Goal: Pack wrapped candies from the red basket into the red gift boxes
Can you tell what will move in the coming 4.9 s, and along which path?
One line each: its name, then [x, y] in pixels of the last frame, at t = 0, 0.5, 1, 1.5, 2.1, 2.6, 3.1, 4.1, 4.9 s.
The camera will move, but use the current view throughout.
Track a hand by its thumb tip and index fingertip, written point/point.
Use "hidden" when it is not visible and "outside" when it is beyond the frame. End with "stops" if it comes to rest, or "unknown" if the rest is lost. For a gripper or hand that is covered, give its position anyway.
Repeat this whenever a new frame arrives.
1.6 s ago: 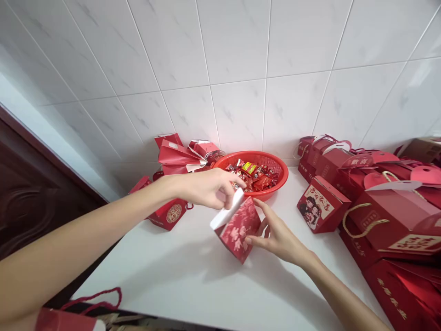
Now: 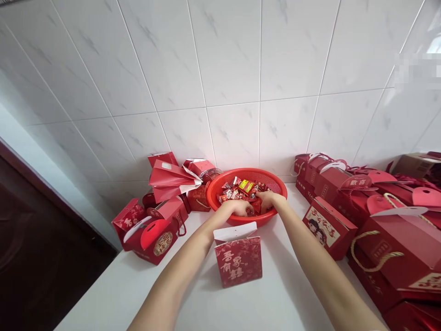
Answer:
bunch of assorted wrapped candies: hidden [255, 189] [262, 194] [259, 205] [258, 188] [259, 187] [262, 188] [267, 186] [268, 186]
left hand: [244, 219]/[254, 218] [250, 200]/[253, 189] [239, 194]/[241, 180] [239, 195]/[248, 183] [250, 194]/[256, 184] [249, 189]/[255, 184] [245, 186]/[252, 186] [258, 207]/[256, 207] [259, 210]/[269, 206]
right hand: [262, 213]/[256, 200] [259, 193]/[251, 189] [259, 204]/[258, 198] [258, 215]/[256, 213] [253, 187]/[257, 190] [255, 187]/[255, 187] [256, 182]/[256, 183] [265, 178]/[266, 175] [266, 178]/[268, 175]

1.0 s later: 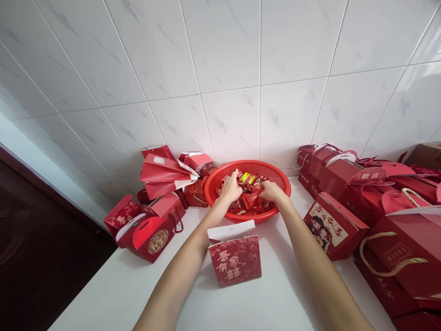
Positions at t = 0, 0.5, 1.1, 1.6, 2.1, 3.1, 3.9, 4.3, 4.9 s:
bunch of assorted wrapped candies: [262, 189] [258, 201] [257, 183] [258, 183] [262, 183] [268, 181] stops
left hand: [237, 189]/[240, 175] [237, 190]/[247, 177] [249, 190]/[256, 179] [248, 184]/[255, 179] [244, 181]/[251, 181] [257, 203]/[255, 203] [259, 206]/[269, 202] unknown
right hand: [259, 199]/[258, 193] [257, 212]/[255, 209] [251, 182]/[256, 185] [255, 182]/[255, 182] [255, 177]/[256, 177] [265, 172]/[267, 169] stops

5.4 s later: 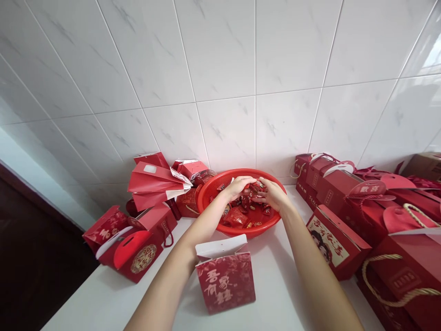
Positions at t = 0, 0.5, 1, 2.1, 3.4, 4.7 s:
bunch of assorted wrapped candies: [258, 189] [261, 191] [263, 189] [263, 188] [262, 188] [249, 199]
right hand: [256, 178]/[255, 181] [251, 184]/[253, 183] [258, 182]/[262, 181] [256, 182]/[261, 182] [257, 184]/[261, 182] [249, 197]/[237, 187]

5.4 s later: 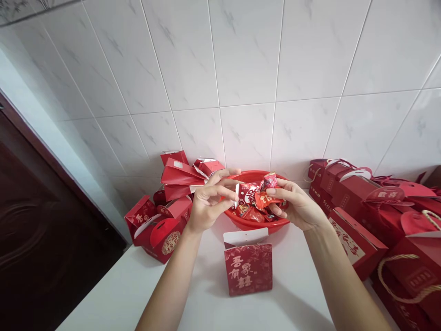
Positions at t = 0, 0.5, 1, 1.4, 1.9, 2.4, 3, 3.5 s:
red floral gift box with gold characters: [248, 266] [248, 262] [254, 262] [258, 262] [260, 258] [260, 257] [262, 255] [258, 240]
bunch of assorted wrapped candies: [263, 193] [284, 198] [273, 207] [274, 216] [262, 221] hidden hidden hidden
left hand: [236, 197]/[236, 202] [238, 239]/[247, 238] unknown
right hand: [266, 190]/[266, 188] [287, 198]/[287, 194] [274, 216]/[275, 212] [274, 225]/[275, 224] [259, 234]/[253, 228] [257, 227]/[248, 229] [280, 227]/[271, 218] [279, 214]/[278, 219]

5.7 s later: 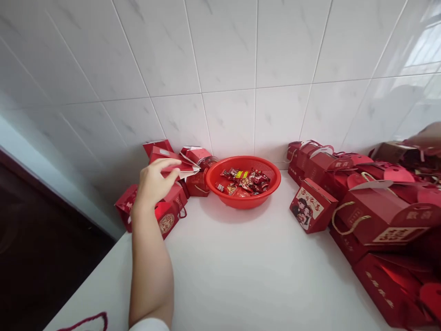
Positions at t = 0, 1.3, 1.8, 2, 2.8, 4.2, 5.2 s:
plain red gift box with window: [169, 160] [176, 163] [218, 158] [200, 148] [181, 142] [250, 217] [255, 221]
white card with red print: hidden [197, 190] [242, 228] [242, 228] [288, 139] hidden hidden
left hand: [179, 169]/[183, 164] [161, 150]/[149, 145] [201, 158]/[189, 156] [182, 157]/[172, 158] [164, 151]/[160, 151] [250, 194]/[250, 198] [244, 176]/[244, 184]

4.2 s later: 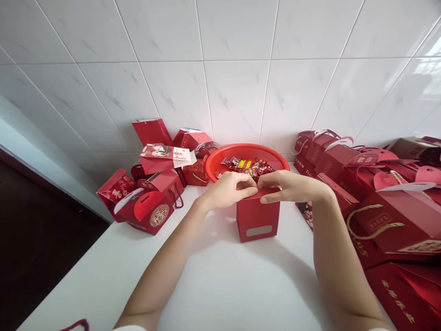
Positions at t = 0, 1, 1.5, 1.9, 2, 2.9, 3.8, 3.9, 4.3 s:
red candy packets: hidden hidden [250, 178] [248, 170] [249, 166] [244, 161] [244, 158] [245, 158] [252, 159]
left hand: [260, 189]/[258, 193] [252, 166]/[250, 175] [245, 191]/[246, 179] [247, 180]/[249, 170] [247, 175]/[248, 160] [256, 161]/[251, 169] [242, 150]/[237, 158] [242, 150]/[238, 158] [253, 157]/[250, 158]
right hand: [261, 200]/[260, 197] [259, 165]/[259, 168] [253, 187]/[247, 181] [253, 175]/[251, 173] [255, 165]/[256, 168] [250, 167]/[254, 167] [253, 167]/[264, 165] [254, 162]/[263, 161] [252, 159]/[250, 160]

